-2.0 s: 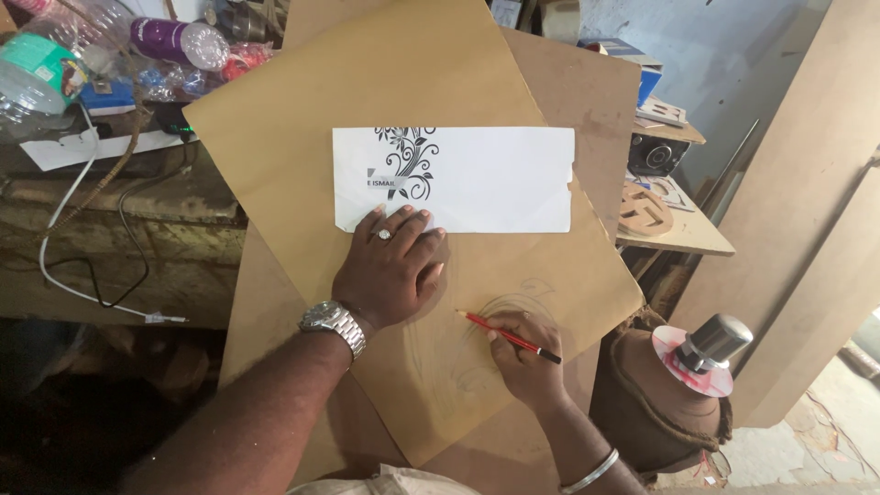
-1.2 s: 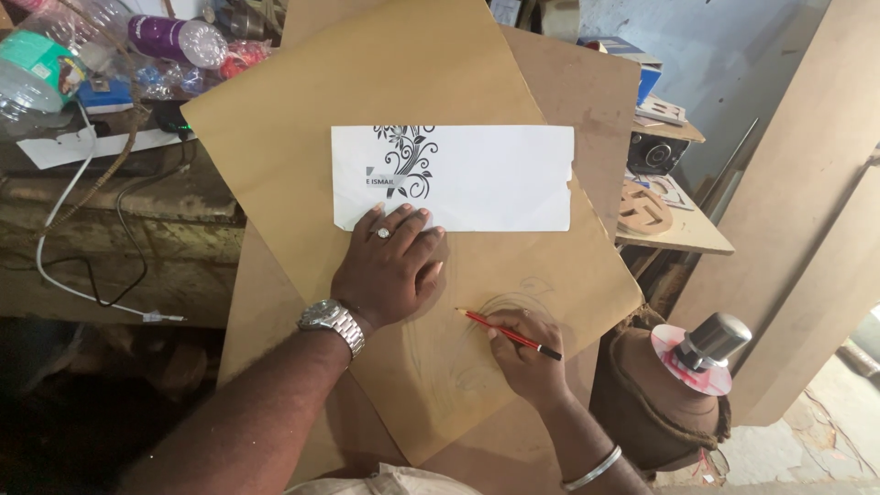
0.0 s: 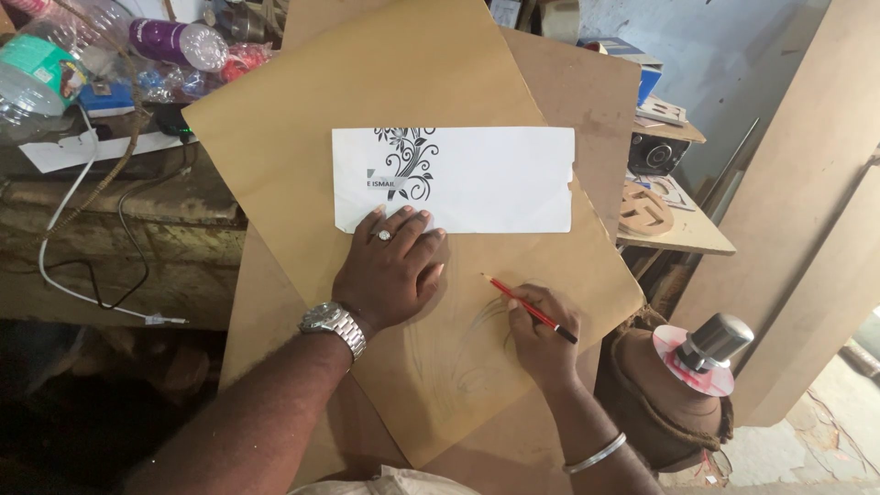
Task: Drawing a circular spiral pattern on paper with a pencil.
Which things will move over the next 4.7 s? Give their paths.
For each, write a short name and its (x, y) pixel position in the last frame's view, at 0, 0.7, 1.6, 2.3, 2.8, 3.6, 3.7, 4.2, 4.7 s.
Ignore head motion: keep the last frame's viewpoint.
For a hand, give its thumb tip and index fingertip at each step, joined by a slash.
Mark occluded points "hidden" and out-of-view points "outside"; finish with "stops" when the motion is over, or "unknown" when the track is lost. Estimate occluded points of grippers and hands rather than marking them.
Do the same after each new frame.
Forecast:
red pencil with black end: (529, 308) (538, 303) (510, 335) (526, 303) (549, 285) (578, 296) (579, 296) (579, 308) (573, 313)
right hand: (515, 301)/(518, 293) (523, 299)/(523, 290) (495, 332)/(496, 323) (510, 297)/(512, 288) (533, 276)/(534, 269) (564, 287)/(562, 280) (564, 288)/(563, 282) (565, 299)/(565, 292) (557, 304)/(558, 297)

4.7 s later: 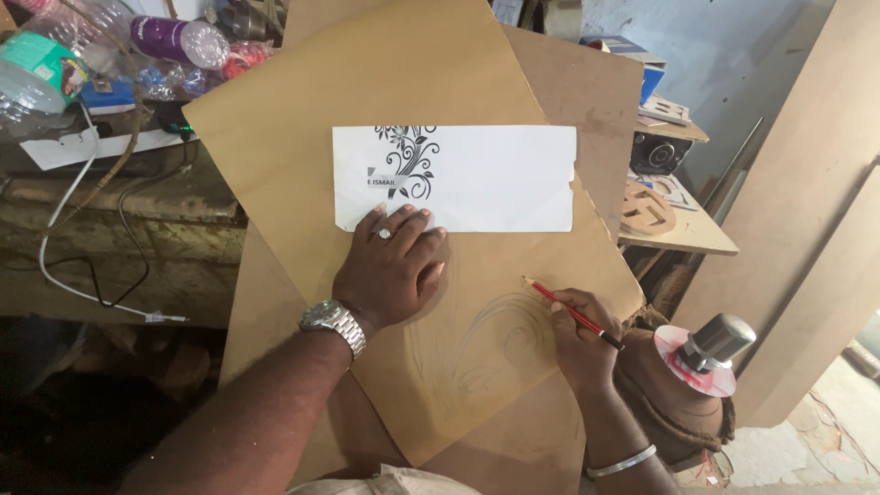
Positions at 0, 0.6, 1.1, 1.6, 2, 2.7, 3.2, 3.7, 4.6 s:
red pencil with black end: (573, 312) (565, 305) (569, 294) (566, 295) (567, 299) (576, 305) (584, 300) (575, 289) (540, 287)
right hand: (558, 304)/(558, 296) (550, 297)/(550, 290) (554, 285)/(554, 279) (551, 284)/(551, 279) (550, 292)/(550, 286) (563, 299)/(563, 292) (569, 293)/(567, 287) (562, 281)/(560, 275) (527, 280)/(529, 273)

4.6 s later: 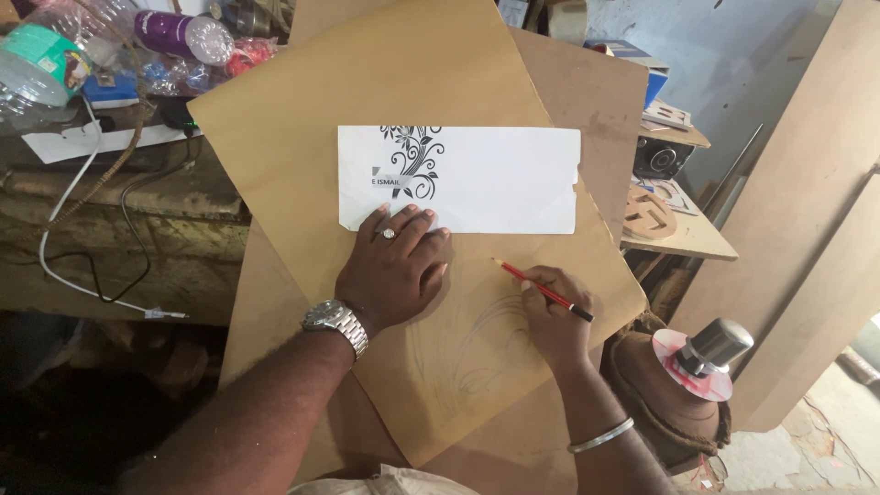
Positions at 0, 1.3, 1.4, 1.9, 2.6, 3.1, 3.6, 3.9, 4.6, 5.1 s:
red pencil with black end: (542, 289) (519, 320) (517, 318) (514, 314) (514, 312) (518, 305) stops
right hand: (528, 282)/(530, 275) (503, 317)/(501, 309) (500, 316)/(499, 308) (499, 313)/(498, 304) (500, 309)/(499, 300) (503, 303)/(505, 292) (506, 297)/(508, 288) stops

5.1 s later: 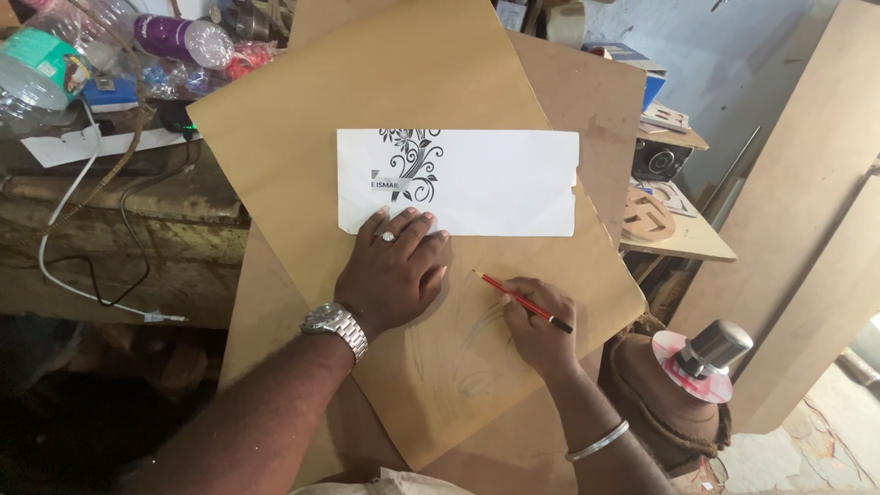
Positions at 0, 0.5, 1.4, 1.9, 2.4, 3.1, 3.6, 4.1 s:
red pencil with black end: (523, 301) (528, 296) (531, 294) (550, 288) (548, 288) (562, 292) (568, 299) (573, 304)
right hand: (509, 295)/(512, 285) (514, 290)/(517, 279) (519, 286)/(522, 277) (536, 280)/(538, 271) (535, 280)/(537, 271) (549, 284)/(549, 274) (557, 290)/(557, 282) (562, 297)/(562, 287)

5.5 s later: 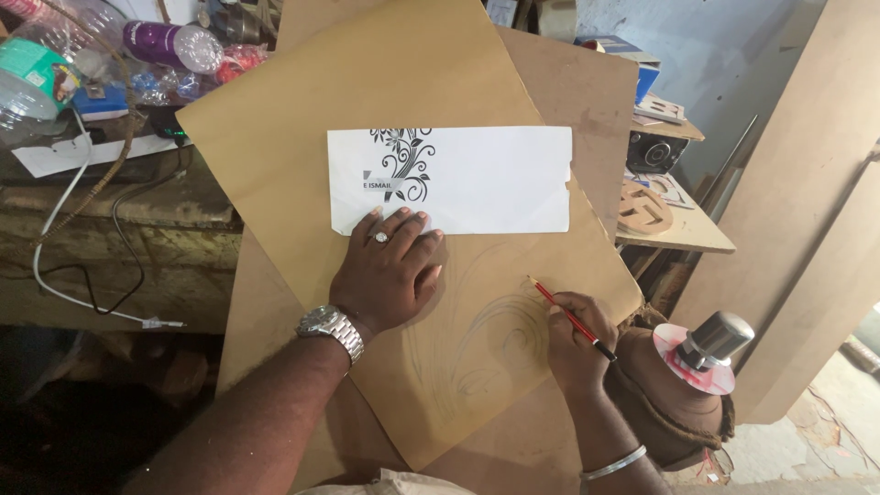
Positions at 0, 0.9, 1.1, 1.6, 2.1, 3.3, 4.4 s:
red pencil with black end: (571, 318) (558, 320) (554, 315) (555, 299) (562, 298) (557, 301) (574, 310)
right hand: (560, 309)/(558, 300) (545, 311)/(544, 302) (541, 307)/(542, 299) (543, 291)/(543, 282) (549, 290)/(548, 281) (544, 294)/(542, 288) (559, 302)/(558, 297)

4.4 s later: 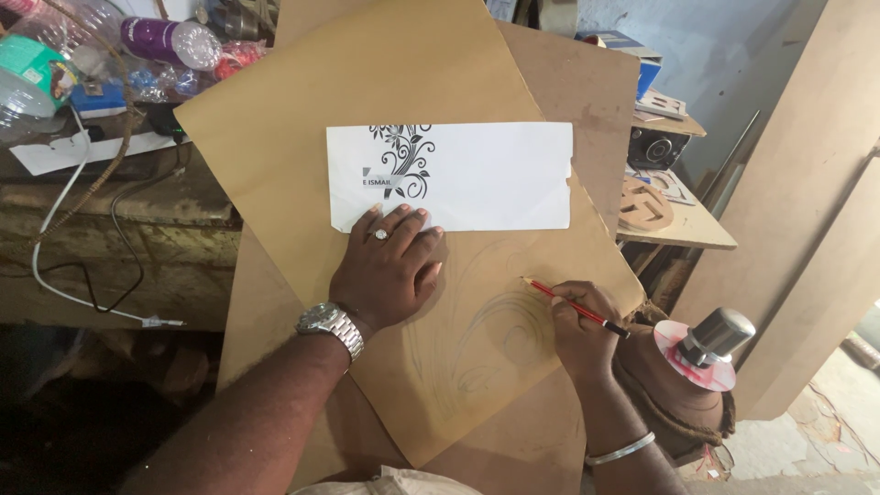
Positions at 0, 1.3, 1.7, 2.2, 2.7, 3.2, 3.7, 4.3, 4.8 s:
red pencil with black end: (575, 307) (555, 293) (560, 291) (565, 295) (561, 294) (566, 301) (575, 303) (573, 295) (567, 291)
right hand: (560, 299)/(559, 293) (540, 285)/(542, 279) (547, 282)/(545, 276) (552, 285)/(549, 278) (547, 286)/(545, 280) (553, 294)/(549, 288) (562, 295)/(559, 289) (559, 287)/(557, 281) (554, 281)/(551, 274)

